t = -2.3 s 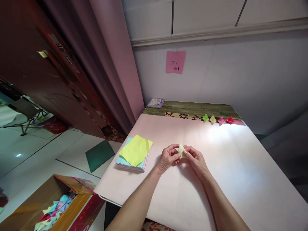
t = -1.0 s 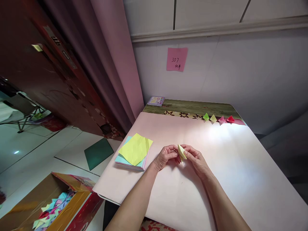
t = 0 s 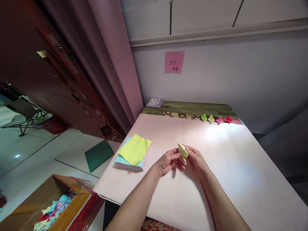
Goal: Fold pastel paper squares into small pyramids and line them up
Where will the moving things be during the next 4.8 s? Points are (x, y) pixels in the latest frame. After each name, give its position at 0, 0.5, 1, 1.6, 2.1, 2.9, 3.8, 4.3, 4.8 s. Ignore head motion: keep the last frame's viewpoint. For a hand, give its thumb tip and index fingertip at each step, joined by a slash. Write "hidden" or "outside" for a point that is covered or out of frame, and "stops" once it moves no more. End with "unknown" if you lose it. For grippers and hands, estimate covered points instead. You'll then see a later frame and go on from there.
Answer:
left hand: (181, 153)/(184, 155) (179, 150)/(182, 153) (182, 152)/(177, 145) (186, 155)/(182, 157) (182, 148)/(181, 153) (177, 146)/(176, 149) (185, 156)/(182, 150) (182, 152)/(180, 150) (179, 149)/(180, 149)
right hand: (186, 148)/(180, 147) (186, 148)/(180, 152) (184, 149)/(185, 144) (187, 147)/(186, 150) (186, 148)/(184, 150) (181, 152)/(183, 156) (187, 150)/(185, 149) (183, 152)/(182, 151) (183, 150)/(183, 151)

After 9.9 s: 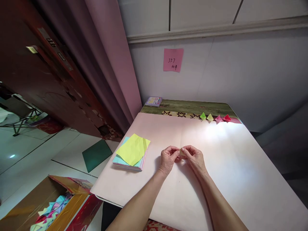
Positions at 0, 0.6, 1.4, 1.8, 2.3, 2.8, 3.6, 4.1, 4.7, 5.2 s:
pale yellow paper pyramid: (180, 151) (180, 150) (178, 150) (179, 152) (179, 157) (181, 151) (178, 151) (179, 151) (179, 155) (179, 158)

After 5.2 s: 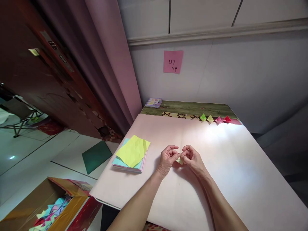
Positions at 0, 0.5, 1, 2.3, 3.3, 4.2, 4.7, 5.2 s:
pale yellow paper pyramid: (180, 159) (179, 152) (180, 150) (180, 151) (179, 149) (179, 153) stops
left hand: (180, 155)/(179, 149) (176, 150)/(175, 148) (179, 153)/(176, 152) (178, 151)/(173, 145) (182, 155)/(178, 145) (174, 152)/(176, 151) (173, 153)/(176, 152) (174, 154)/(178, 154)
right hand: (180, 155)/(183, 152) (179, 155)/(178, 156) (182, 151)/(179, 151) (181, 151)/(184, 150) (184, 153)/(184, 150) (185, 155)/(184, 155) stops

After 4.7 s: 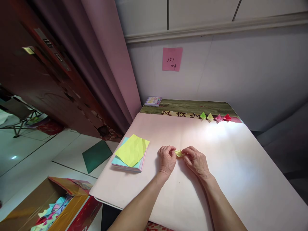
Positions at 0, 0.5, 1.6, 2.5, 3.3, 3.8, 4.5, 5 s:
pale yellow paper pyramid: (179, 153) (179, 154) (181, 154) (182, 154) (181, 153) (195, 113) (196, 116) (196, 116)
right hand: (187, 154)/(183, 154) (185, 155)/(183, 154) (188, 157)/(184, 158) (187, 156)/(185, 159) (186, 154)/(185, 157) (200, 117)/(198, 118) (198, 134)/(198, 135) (147, 145)/(152, 143)

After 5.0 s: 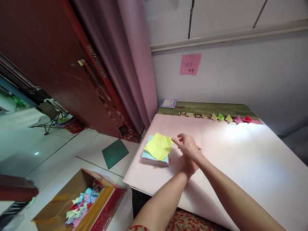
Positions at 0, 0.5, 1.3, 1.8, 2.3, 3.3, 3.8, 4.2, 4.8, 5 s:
bright yellow creased paper square: (158, 146) (196, 139) (202, 145) (207, 145) (202, 151) (203, 147) (208, 155) (207, 143) (195, 144) (193, 144)
right hand: (173, 140)/(177, 139) (212, 138)/(212, 139) (206, 151)/(208, 139) (214, 145)/(212, 145) (210, 147)/(207, 147) (210, 146)/(208, 149) (212, 146)/(211, 146) (214, 144)/(211, 141) (206, 149)/(208, 147) (205, 152)/(204, 147)

